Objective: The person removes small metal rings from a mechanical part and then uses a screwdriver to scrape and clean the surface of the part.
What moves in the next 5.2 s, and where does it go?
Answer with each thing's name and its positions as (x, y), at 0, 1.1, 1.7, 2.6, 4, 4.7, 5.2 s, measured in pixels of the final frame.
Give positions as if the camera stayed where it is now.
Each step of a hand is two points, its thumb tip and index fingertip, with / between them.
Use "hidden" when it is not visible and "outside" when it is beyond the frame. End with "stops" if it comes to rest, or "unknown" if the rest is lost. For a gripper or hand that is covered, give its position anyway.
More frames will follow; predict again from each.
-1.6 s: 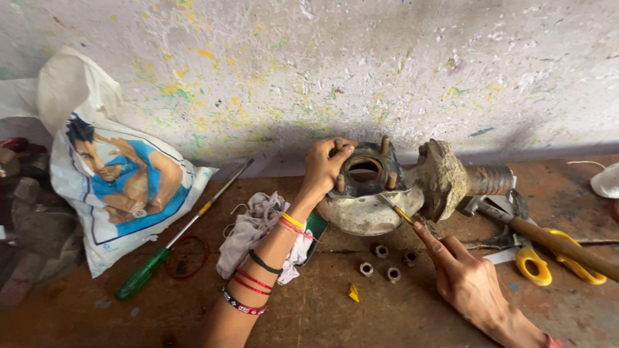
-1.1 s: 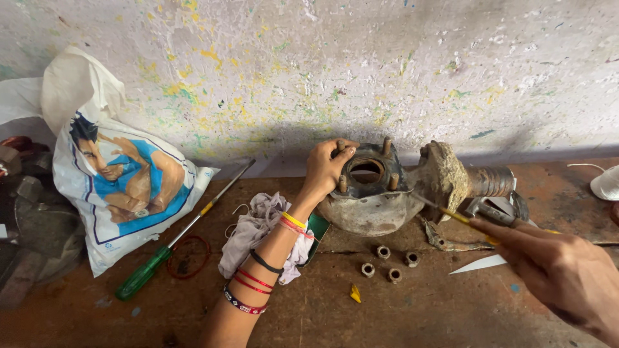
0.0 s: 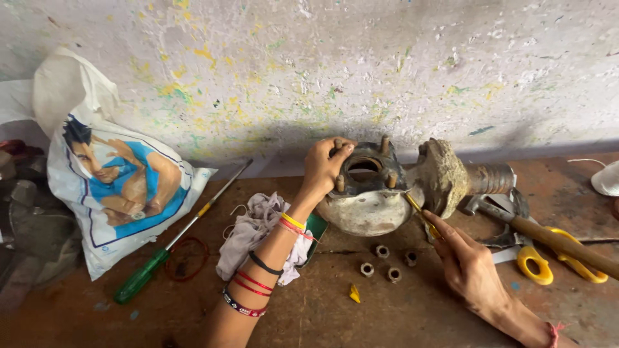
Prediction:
yellow-handled screwdriver: (424, 215) (429, 196) (426, 197) (422, 195) (412, 208) (404, 213) (389, 216)
left hand: (351, 147)/(351, 145) (351, 145)/(352, 142) (351, 148)/(351, 141) (352, 145)/(350, 138) (351, 146)/(348, 139) (343, 138)/(347, 144) (341, 137)/(347, 142)
right hand: (438, 243)/(430, 209) (449, 217)/(433, 190) (450, 220)/(430, 192) (444, 224)/(433, 196) (432, 224)/(416, 205) (432, 236)/(411, 208) (418, 240)/(393, 209)

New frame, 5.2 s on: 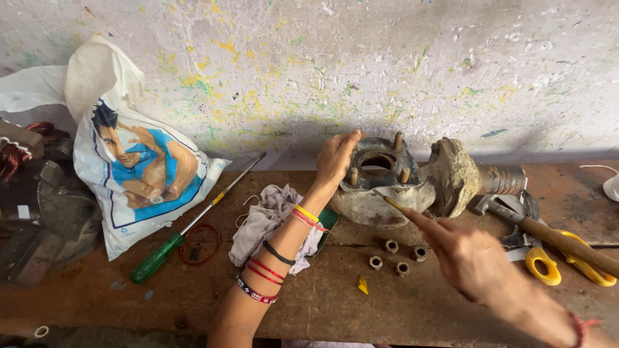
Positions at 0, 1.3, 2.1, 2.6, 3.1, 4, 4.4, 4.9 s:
yellow-handled screwdriver: (402, 210) (389, 207) (425, 205) (414, 206) (404, 198) (405, 194) (405, 199) (404, 206)
left hand: (358, 131)/(363, 138) (354, 131)/(363, 132) (368, 144)/(369, 139) (367, 144)/(368, 134) (367, 133)/(369, 132) stops
right hand: (431, 235)/(407, 203) (419, 242)/(398, 206) (481, 248)/(437, 203) (470, 241)/(423, 200) (452, 241)/(412, 194) (454, 213)/(417, 188) (406, 226)/(382, 182) (403, 220)/(390, 191)

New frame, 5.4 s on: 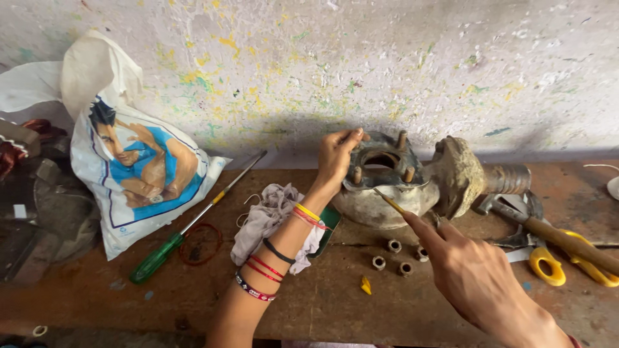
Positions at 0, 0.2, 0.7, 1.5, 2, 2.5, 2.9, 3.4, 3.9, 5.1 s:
yellow-handled screwdriver: (402, 212) (407, 209) (398, 201) (402, 202) (390, 204) (426, 221) (487, 222) (501, 197) (487, 193) (429, 188)
left hand: (361, 131)/(367, 139) (361, 130)/(366, 140) (360, 129)/(366, 135) (359, 130)/(366, 137) (360, 128)/(367, 136) (360, 129)/(366, 135) (350, 139)/(354, 130) (346, 136)/(341, 119) (391, 131)/(389, 123) (365, 141)/(371, 118)
right hand: (446, 252)/(405, 201) (453, 249)/(413, 201) (432, 243)/(408, 193) (447, 231)/(405, 192) (396, 217)/(395, 194) (439, 242)/(432, 207) (508, 243)/(500, 214) (521, 216)/(510, 185) (502, 214)/(494, 187) (445, 215)/(432, 186)

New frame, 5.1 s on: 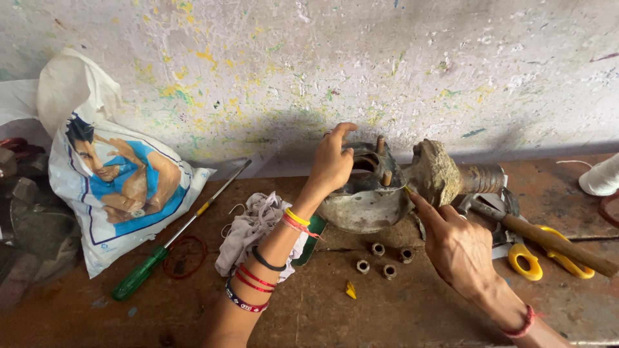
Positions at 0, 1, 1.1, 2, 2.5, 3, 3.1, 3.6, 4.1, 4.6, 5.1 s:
yellow-handled screwdriver: (411, 193) (421, 182) (422, 182) (407, 176) (454, 200) (423, 188) (420, 188) (411, 199) (418, 186) (415, 201) (412, 192)
left hand: (349, 150)/(354, 127) (348, 154)/(355, 146) (363, 156)/(365, 156) (367, 146)/(370, 144) (368, 147)/(374, 142) (365, 145)/(376, 132) (365, 145)/(376, 129) (364, 145)/(373, 129) (364, 145)/(373, 131) (372, 145)/(374, 125) (361, 139)/(369, 130)
right hand: (428, 219)/(414, 191) (451, 202)/(431, 181) (449, 200)/(429, 181) (421, 208)/(416, 180) (462, 221)/(459, 193) (441, 201)/(430, 183) (444, 201)/(426, 182) (420, 219)/(420, 197) (436, 211)/(426, 188) (417, 212)/(420, 191) (423, 214)/(419, 187)

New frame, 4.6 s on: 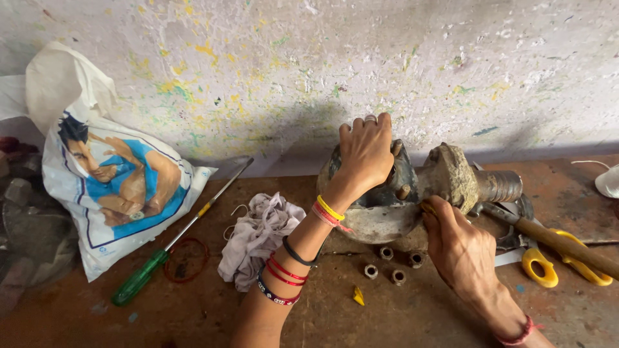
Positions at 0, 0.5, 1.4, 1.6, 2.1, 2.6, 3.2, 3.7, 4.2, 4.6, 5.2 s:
yellow-handled screwdriver: (426, 207) (423, 196) (428, 203) (429, 205) (433, 198) (490, 232) (421, 229) (400, 215) (392, 207) (385, 208) (390, 212)
black square gasket: (387, 184) (387, 184) (387, 184) (387, 184) (387, 184) (387, 184) (375, 170) stops
left hand: (379, 145)/(382, 124) (368, 138)/(376, 129) (371, 143)/(376, 134) (372, 145)/(377, 136) (376, 138)/(380, 132) (344, 131)/(344, 131) (338, 146)/(342, 149) (341, 147)/(346, 148) (337, 148)/(346, 151) (338, 145)/(347, 147) (340, 143)/(346, 144)
right hand: (427, 218)/(431, 196) (434, 221)/(430, 192) (435, 213)/(430, 189) (433, 217)/(440, 203) (441, 218)/(441, 197) (502, 257)/(497, 229) (426, 248)/(422, 222) (411, 237)/(404, 214) (407, 229)/(398, 209) (390, 219)/(393, 200) (398, 223)/(404, 218)

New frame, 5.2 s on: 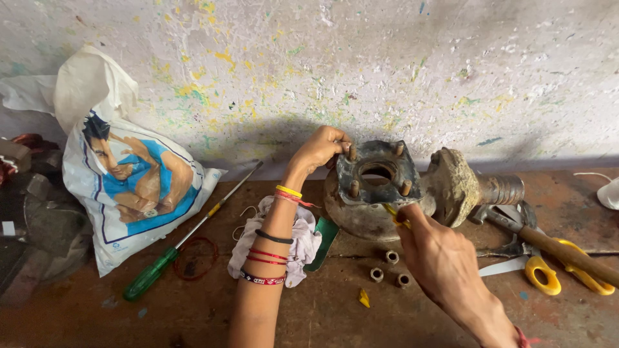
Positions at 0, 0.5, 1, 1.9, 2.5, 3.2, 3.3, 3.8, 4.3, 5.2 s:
yellow-handled screwdriver: (395, 215) (407, 213) (403, 207) (405, 217) (408, 212) (404, 211) (405, 211) (396, 214) (402, 218) (412, 221)
left hand: (347, 148)/(353, 150) (344, 153)/(351, 157) (345, 149)/(357, 143) (354, 145)/(361, 143) (354, 143)/(357, 149) (353, 136)/(355, 140) (354, 136)/(356, 145) (354, 136)/(354, 150) (353, 138)/(352, 152) (344, 180)/(328, 188)
right hand: (402, 226)/(408, 221) (412, 226)/(415, 210) (404, 211)/(417, 206) (402, 226)/(414, 206) (410, 223)/(415, 215) (407, 220)/(411, 214) (408, 222)/(413, 215) (398, 224)/(402, 214) (400, 224)/(406, 209) (412, 230)/(420, 212)

